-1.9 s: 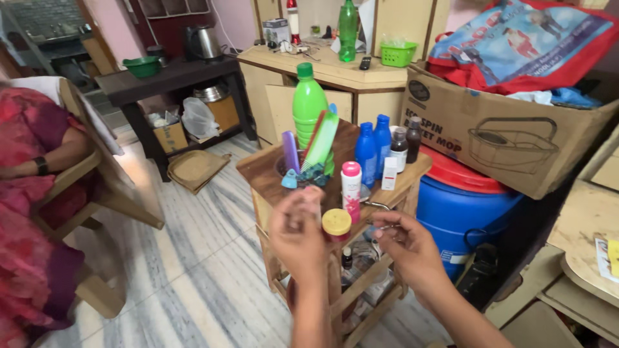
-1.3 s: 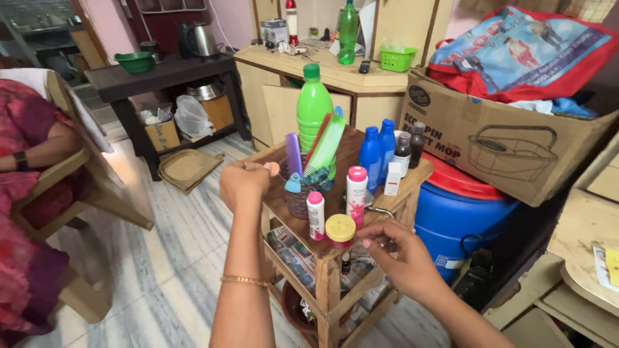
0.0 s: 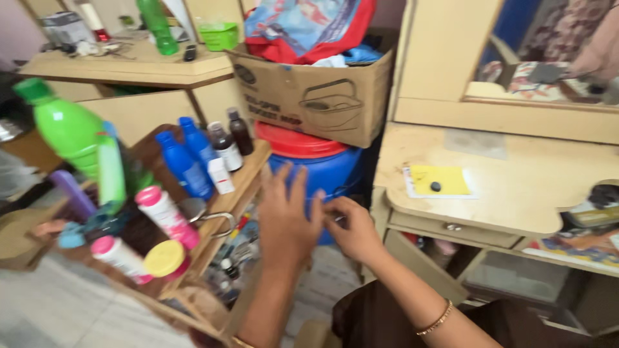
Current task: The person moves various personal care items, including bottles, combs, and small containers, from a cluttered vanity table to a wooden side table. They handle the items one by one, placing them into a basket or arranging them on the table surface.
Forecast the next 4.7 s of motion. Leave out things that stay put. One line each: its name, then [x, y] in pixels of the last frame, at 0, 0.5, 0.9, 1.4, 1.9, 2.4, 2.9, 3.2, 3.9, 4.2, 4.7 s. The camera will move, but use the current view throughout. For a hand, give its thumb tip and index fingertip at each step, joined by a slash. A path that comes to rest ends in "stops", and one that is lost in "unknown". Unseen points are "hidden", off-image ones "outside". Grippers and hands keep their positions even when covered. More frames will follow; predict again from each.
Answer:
small round black container: [435, 187] [446, 191] [396, 196] [285, 210] [224, 202] stops
yellow paper with white printed card: [439, 181] [439, 181] [439, 181] [439, 181] [439, 181] [439, 181] [415, 195] [412, 197] [385, 224] [380, 223] [369, 222]
left hand: [319, 195]/[299, 169] [387, 240]/[372, 218] [368, 224]/[359, 213] [304, 224]/[317, 212] [312, 237]/[321, 228] [386, 243]/[380, 241] [376, 242]/[373, 241] [371, 239]/[371, 238] [366, 240]/[361, 223] [361, 240]/[354, 222] [356, 232]/[345, 220]
right hand: [325, 220]/[323, 212] [448, 200]/[445, 185] [403, 205]/[406, 182] [292, 221]/[288, 204] [244, 203]/[232, 195] [413, 197]/[428, 179] [394, 226]/[409, 203] [409, 221]/[408, 214] [387, 261]/[379, 245] [368, 233]/[361, 218] [379, 214]/[386, 200]

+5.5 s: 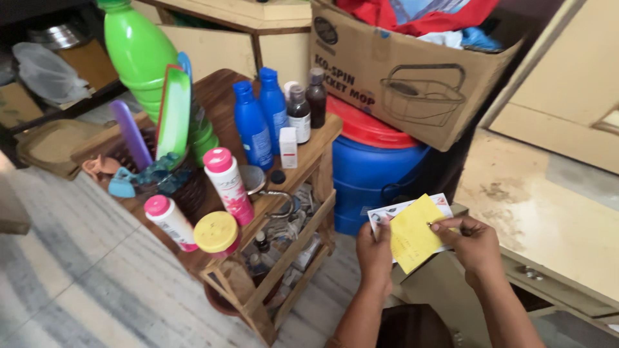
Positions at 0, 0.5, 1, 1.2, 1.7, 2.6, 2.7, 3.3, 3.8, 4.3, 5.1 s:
yellow paper with white printed card: [414, 230] [350, 210] hidden hidden hidden hidden hidden hidden [272, 232] hidden hidden
grey-white square sheet: [591, 179] [591, 179] [591, 179] [591, 179] [591, 179] [591, 179] [591, 179] [591, 179] [576, 202] [541, 236] [357, 196]
left hand: [384, 220]/[390, 221] [337, 215]/[317, 203] [287, 218]/[286, 217] [288, 219]/[288, 213] [294, 219]/[286, 209] [457, 248]/[422, 205] [519, 272]/[490, 232] [566, 231]/[543, 197] [586, 235]/[569, 197] [449, 226]/[430, 196] [343, 218]/[343, 211]
right hand: [435, 227]/[436, 225] [374, 212]/[376, 212] [285, 228]/[284, 219] [291, 239]/[292, 238] [287, 233]/[291, 227] [583, 282]/[582, 274] outside [559, 216]/[585, 193] [563, 237]/[566, 227] [545, 262]/[537, 257] [404, 211]/[401, 207]

